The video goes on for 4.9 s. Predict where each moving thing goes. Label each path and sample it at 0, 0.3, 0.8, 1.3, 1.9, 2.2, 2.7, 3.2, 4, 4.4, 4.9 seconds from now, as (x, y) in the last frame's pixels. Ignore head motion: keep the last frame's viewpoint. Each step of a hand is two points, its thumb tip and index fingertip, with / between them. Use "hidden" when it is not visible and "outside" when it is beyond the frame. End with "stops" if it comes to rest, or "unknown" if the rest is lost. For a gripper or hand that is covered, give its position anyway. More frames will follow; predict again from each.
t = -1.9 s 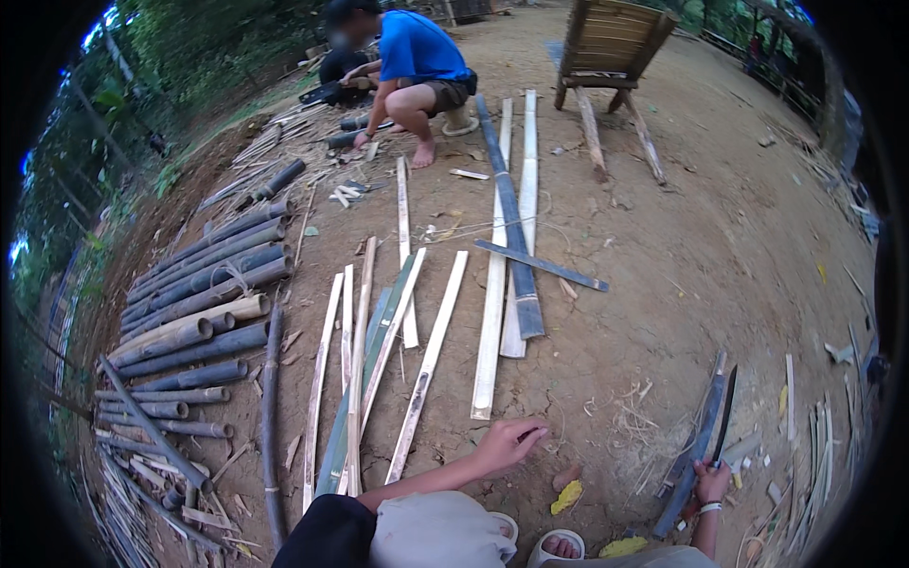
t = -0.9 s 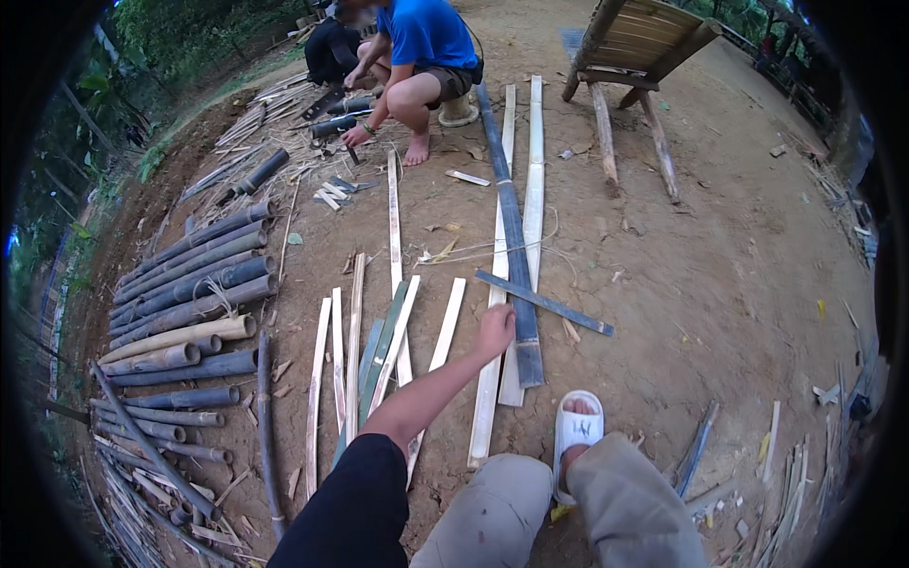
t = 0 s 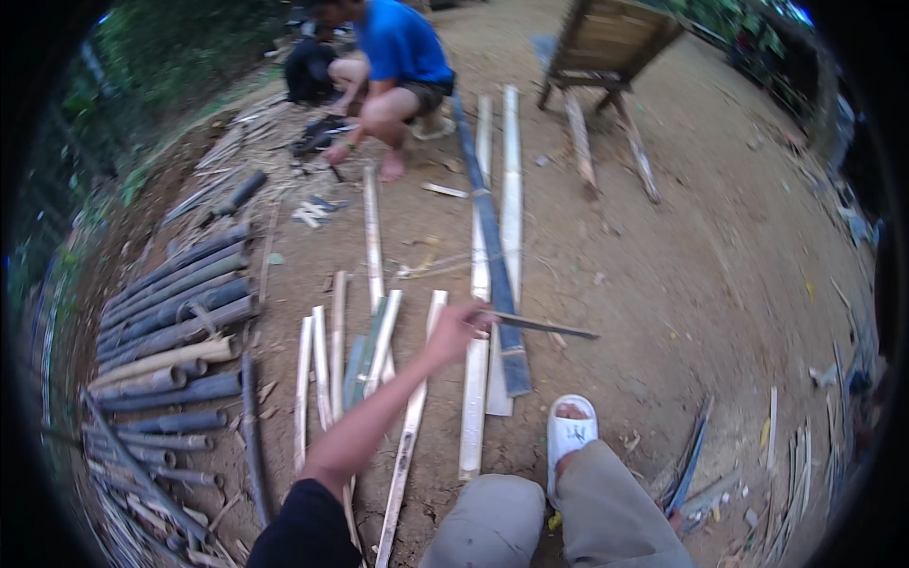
dark-bladed machete: hidden (684, 426) (540, 507) (545, 495) (555, 481) (569, 469) (561, 472) (610, 457) (606, 444) (499, 539) (536, 490)
short flat bamboo strip, dark on one side and pale on the other: (533, 324) (592, 406) (567, 495) (567, 507) (566, 503) (565, 498) (561, 498) (577, 510) (572, 526) (530, 540) (536, 536)
left hand: (493, 317)/(490, 314) (562, 448)/(577, 431) (507, 564)/(528, 551) outside outside/(527, 564) (510, 566)/(523, 561) (500, 559)/(515, 556) outside (473, 503)/(466, 488) outside/(464, 561) outside
right hand: (657, 500)/(661, 506) (676, 483)/(665, 497) (571, 545)/(579, 543) (578, 529)/(590, 527) (591, 504)/(601, 507) (600, 500)/(608, 505) (597, 496)/(604, 500) (608, 501)/(592, 519) (626, 487)/(639, 486) (545, 562)/(549, 558) (557, 529)/(559, 537)

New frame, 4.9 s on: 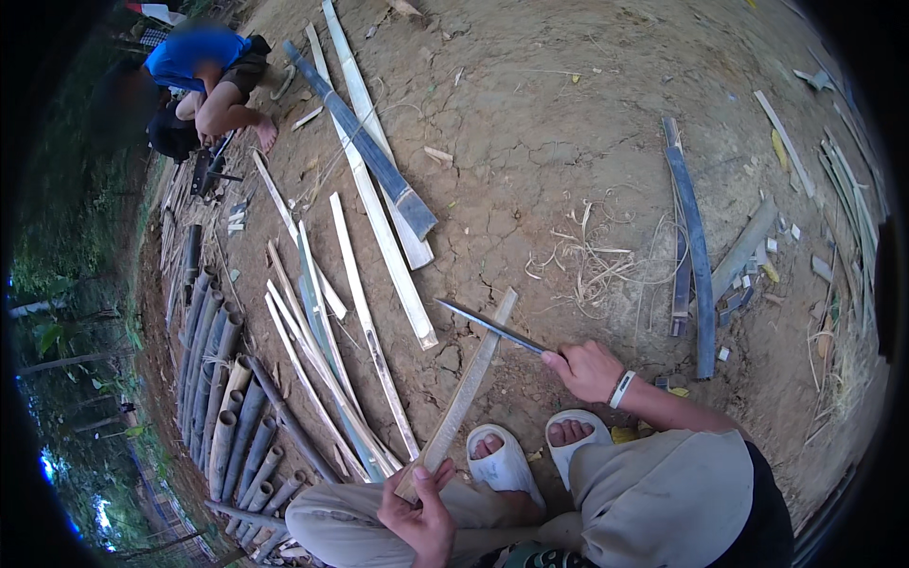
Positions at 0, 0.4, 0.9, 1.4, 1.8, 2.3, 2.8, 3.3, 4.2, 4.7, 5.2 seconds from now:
dark-bladed machete: (496, 328) (492, 342) (489, 344) (475, 404) (490, 380) (481, 413) (470, 404) (470, 395) (502, 338) (529, 316) (542, 302)
short flat bamboo strip, dark on one side and pale on the other: (467, 389) (464, 389) (472, 385) (480, 388) (479, 388) (478, 388) (482, 389) (485, 394) (467, 386) (465, 383) (460, 378)
left hand: (418, 468)/(419, 465) (409, 468)/(411, 465) (422, 469)/(431, 476) (437, 482)/(446, 498) (428, 477)/(443, 487) (425, 474)/(436, 485) (431, 484)/(445, 492) (433, 488)/(445, 502) (409, 473)/(431, 476) (401, 467)/(427, 470) (392, 464)/(419, 467)
right hand: (541, 367)/(564, 374) (546, 356)/(571, 373) (545, 372)/(568, 380) (545, 405)/(572, 398) (548, 401)/(575, 391) (552, 391)/(578, 384) (546, 387)/(575, 386) (538, 398)/(571, 394) (551, 374)/(585, 371) (568, 365)/(596, 364) (579, 356)/(606, 355)

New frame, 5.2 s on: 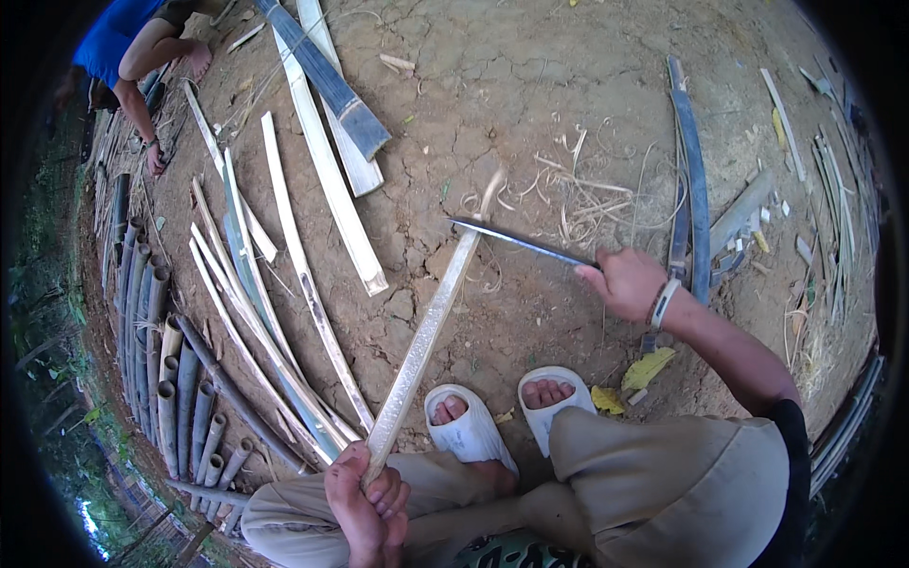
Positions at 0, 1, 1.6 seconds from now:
dark-bladed machete: (523, 243) (449, 328) (507, 189)
short flat bamboo strip, dark on one side and pale on the other: (425, 338) (433, 352) (493, 245)
left hand: (347, 455)/(382, 455) (375, 462)/(403, 461) (527, 415)/(536, 402)
right hand: (568, 311)/(595, 311) (535, 325)/(566, 330) (504, 334)/(512, 315)

